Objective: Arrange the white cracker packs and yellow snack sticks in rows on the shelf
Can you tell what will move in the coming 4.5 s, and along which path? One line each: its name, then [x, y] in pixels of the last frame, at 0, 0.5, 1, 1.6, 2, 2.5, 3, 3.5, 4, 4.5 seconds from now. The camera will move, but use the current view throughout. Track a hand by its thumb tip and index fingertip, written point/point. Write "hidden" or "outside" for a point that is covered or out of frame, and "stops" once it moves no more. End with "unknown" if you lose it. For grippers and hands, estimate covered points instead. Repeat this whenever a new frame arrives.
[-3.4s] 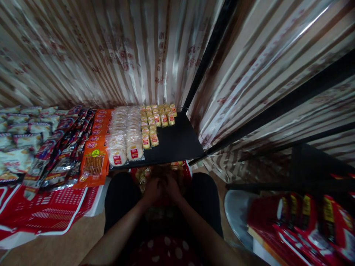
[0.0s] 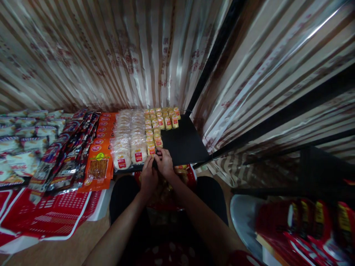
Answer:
yellow snack pack with red label: hidden hidden hidden hidden [171, 183] [177, 181] [177, 174] [173, 158] [161, 148] [160, 147]
right hand: [157, 155]/[156, 150] [161, 188]/[157, 185] [154, 181]/[153, 178] [172, 183]/[172, 181] [183, 187]/[181, 182] [184, 190]/[181, 186] [189, 172]/[184, 175] [176, 163]/[174, 159] [165, 152]/[163, 147] [164, 150]/[163, 147]

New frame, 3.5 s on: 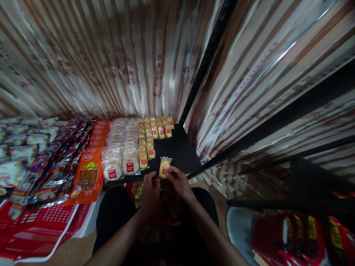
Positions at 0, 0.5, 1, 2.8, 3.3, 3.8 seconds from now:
yellow snack pack with red label: [165, 168] [153, 157] stops
left hand: [157, 180]/[157, 174] [154, 175]/[156, 165] [152, 172]/[154, 163] [151, 199]/[154, 193] [156, 179]/[156, 176] [151, 187]/[151, 182]
right hand: [166, 173]/[165, 169] [157, 161]/[155, 156] [156, 159]/[155, 156] [161, 195]/[159, 190] [160, 182]/[156, 180] [162, 188]/[160, 181]

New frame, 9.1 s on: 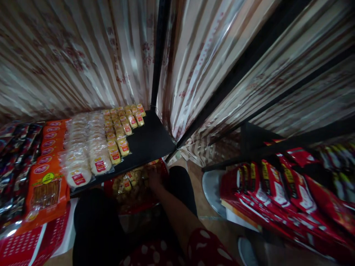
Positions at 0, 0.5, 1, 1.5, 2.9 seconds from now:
yellow snack pack with red label: hidden hidden hidden [152, 173] [128, 130]
right hand: [151, 177]/[149, 171] [151, 178]/[150, 170] [150, 175]/[148, 170] [154, 183]/[155, 175] [130, 135]/[133, 128]

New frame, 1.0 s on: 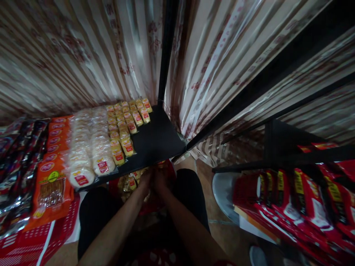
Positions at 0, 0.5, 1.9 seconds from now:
yellow snack pack with red label: hidden [158, 177] [133, 128]
right hand: [156, 175]/[154, 170] [160, 187]/[161, 178] [135, 134]/[138, 125]

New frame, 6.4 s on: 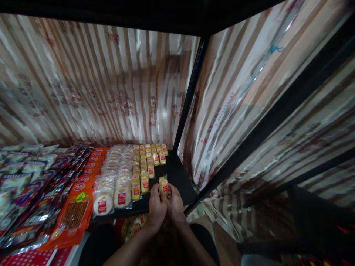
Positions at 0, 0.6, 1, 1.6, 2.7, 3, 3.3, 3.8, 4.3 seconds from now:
yellow snack pack with red label: [164, 185] [159, 164] [158, 163] stops
left hand: [162, 193]/[161, 185] [161, 176]/[158, 171] [160, 175]/[157, 170] [161, 176]/[158, 171] [162, 236]/[163, 236] [149, 217]/[151, 218] [151, 216]/[154, 213] [151, 224]/[151, 216] [151, 236]/[151, 228]
right hand: [166, 193]/[166, 185] [161, 170]/[163, 163] [159, 166]/[159, 168] [159, 167]/[158, 168] unknown

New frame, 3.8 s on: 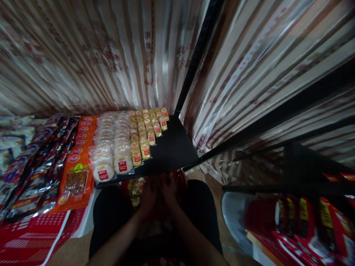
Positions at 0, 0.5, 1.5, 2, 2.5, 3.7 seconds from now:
yellow snack pack with red label: hidden [167, 187] [164, 164] [161, 148] [162, 138] [159, 133]
left hand: [155, 184]/[154, 177] [156, 195]/[156, 188] [159, 175]/[158, 162] [161, 162]/[160, 155] [164, 153]/[161, 145] [163, 146]/[159, 140]
right hand: [165, 178]/[163, 177] [171, 192]/[171, 184] [166, 174]/[168, 167] [161, 153]/[163, 150] [161, 143]/[164, 140] [161, 136]/[162, 133]

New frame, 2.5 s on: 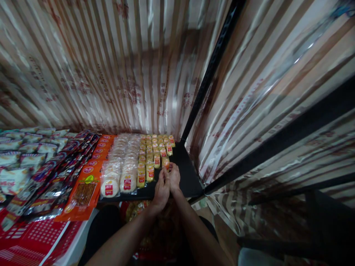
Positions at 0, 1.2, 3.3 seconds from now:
right hand: [165, 166]/[168, 165] [165, 160]/[167, 157] [154, 209]/[154, 207]

